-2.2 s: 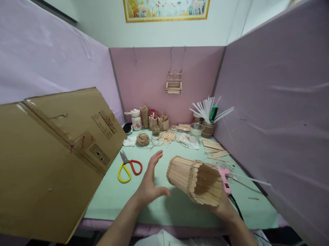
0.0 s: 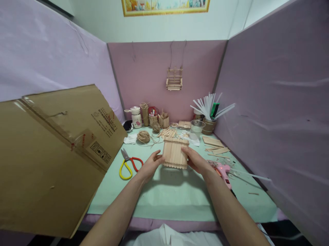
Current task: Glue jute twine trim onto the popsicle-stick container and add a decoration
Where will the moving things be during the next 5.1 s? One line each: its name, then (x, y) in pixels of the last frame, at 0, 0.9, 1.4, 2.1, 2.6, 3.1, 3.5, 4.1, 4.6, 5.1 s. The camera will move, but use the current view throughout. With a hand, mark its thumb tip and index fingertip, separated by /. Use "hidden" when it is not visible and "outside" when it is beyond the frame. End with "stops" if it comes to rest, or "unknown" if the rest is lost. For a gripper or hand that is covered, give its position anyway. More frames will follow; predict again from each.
popsicle-stick container with twine trim: (175, 153) (175, 149) (161, 164) (169, 163) stops
left hand: (166, 157)/(162, 150) (160, 153)/(156, 146) (151, 148)/(163, 152) (167, 164)/(161, 145) (164, 159)/(161, 145) stops
right hand: (180, 147)/(177, 146) (181, 150)/(180, 141) (172, 170)/(164, 167) (168, 159)/(177, 142) (168, 159)/(177, 143) (169, 159)/(177, 143) (168, 160)/(177, 144) (167, 161)/(177, 144) (169, 159)/(178, 144) (171, 159)/(179, 144)

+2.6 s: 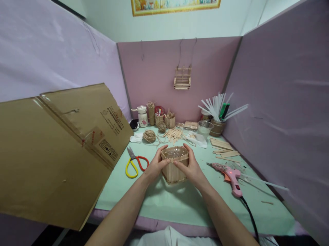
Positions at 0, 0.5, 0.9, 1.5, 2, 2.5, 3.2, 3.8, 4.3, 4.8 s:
popsicle-stick container with twine trim: (175, 164) (176, 164) (175, 164) (174, 164) (175, 165) (176, 165) (175, 165) (170, 167) (176, 153) (176, 153)
left hand: (170, 160)/(168, 145) (170, 162)/(168, 145) (171, 163)/(168, 146) (171, 163)/(168, 146) (170, 163)/(168, 144) (171, 162)/(168, 146) (173, 163)/(168, 145) (162, 149)/(174, 155) (169, 165)/(160, 147) (171, 159)/(166, 133)
right hand: (174, 160)/(183, 144) (176, 160)/(184, 144) (175, 160)/(184, 145) (174, 161)/(184, 145) (176, 160)/(185, 145) (178, 159)/(186, 145) (175, 161)/(185, 145) (178, 173)/(175, 153) (180, 167)/(181, 147) (181, 151)/(185, 137)

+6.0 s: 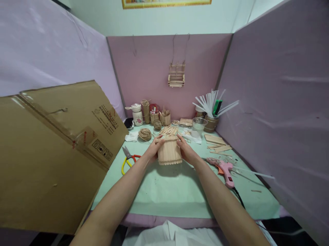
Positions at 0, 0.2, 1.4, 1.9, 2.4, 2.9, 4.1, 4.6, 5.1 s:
popsicle-stick container with twine trim: (169, 150) (169, 150) (170, 141) (171, 143) (172, 145) (171, 145) (166, 144) stops
left hand: (164, 139)/(163, 135) (161, 138)/(164, 136) (170, 152)/(162, 130) (159, 148)/(156, 135) (141, 134)/(135, 129) (169, 156)/(163, 135) (165, 155)/(160, 137) stops
right hand: (176, 139)/(176, 133) (177, 139)/(175, 134) (173, 151)/(180, 132) unknown

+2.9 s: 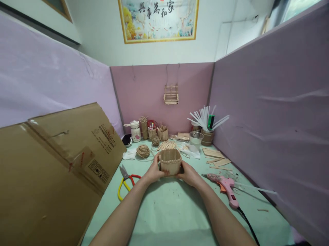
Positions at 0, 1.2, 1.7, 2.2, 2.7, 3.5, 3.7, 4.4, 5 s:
popsicle-stick container with twine trim: (170, 162) (165, 161) (166, 162) (165, 162) (159, 157) (159, 157) (161, 159) stops
small round dish of wood pieces: (173, 137) (173, 137) (173, 139) (172, 141) (171, 144) (181, 172) (184, 178) (183, 181) (183, 181)
left hand: (169, 174)/(162, 151) (165, 173)/(159, 153) (165, 172)/(159, 153) (165, 172)/(157, 154) (160, 163)/(152, 152) (161, 166)/(153, 151) (163, 168)/(156, 153) (160, 169)/(151, 149) (168, 167)/(170, 167)
right hand: (176, 176)/(175, 163) (173, 135)/(174, 132) (170, 139)/(171, 135) unknown

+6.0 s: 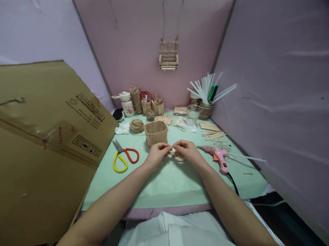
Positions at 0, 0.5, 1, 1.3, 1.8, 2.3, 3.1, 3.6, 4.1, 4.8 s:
left hand: (174, 146)/(172, 148) (172, 146)/(170, 148) (171, 146)/(169, 148) (172, 146)/(170, 148) (172, 145)/(170, 147) (171, 145)/(171, 146) (172, 145)/(166, 142) (173, 146)/(170, 145) stops
right hand: (173, 144)/(173, 148) (176, 149)/(173, 151) (175, 150)/(173, 152) (173, 146)/(173, 148) (173, 145)/(171, 144) (172, 144)/(172, 144) (173, 143)/(173, 142) (173, 144)/(173, 147) (182, 145)/(179, 145) (180, 151)/(178, 154)

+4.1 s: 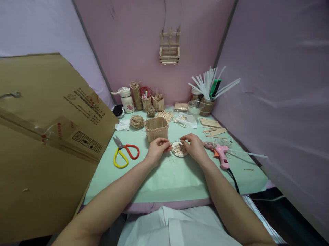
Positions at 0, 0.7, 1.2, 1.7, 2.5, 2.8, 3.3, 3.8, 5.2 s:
right hand: (182, 141)/(179, 141) (181, 147)/(179, 150) (180, 145)/(177, 147) (176, 146)/(175, 148) (176, 144)/(173, 146) (173, 141)/(170, 142) (171, 142)/(168, 142) (172, 140)/(171, 141) (179, 144)/(178, 146)

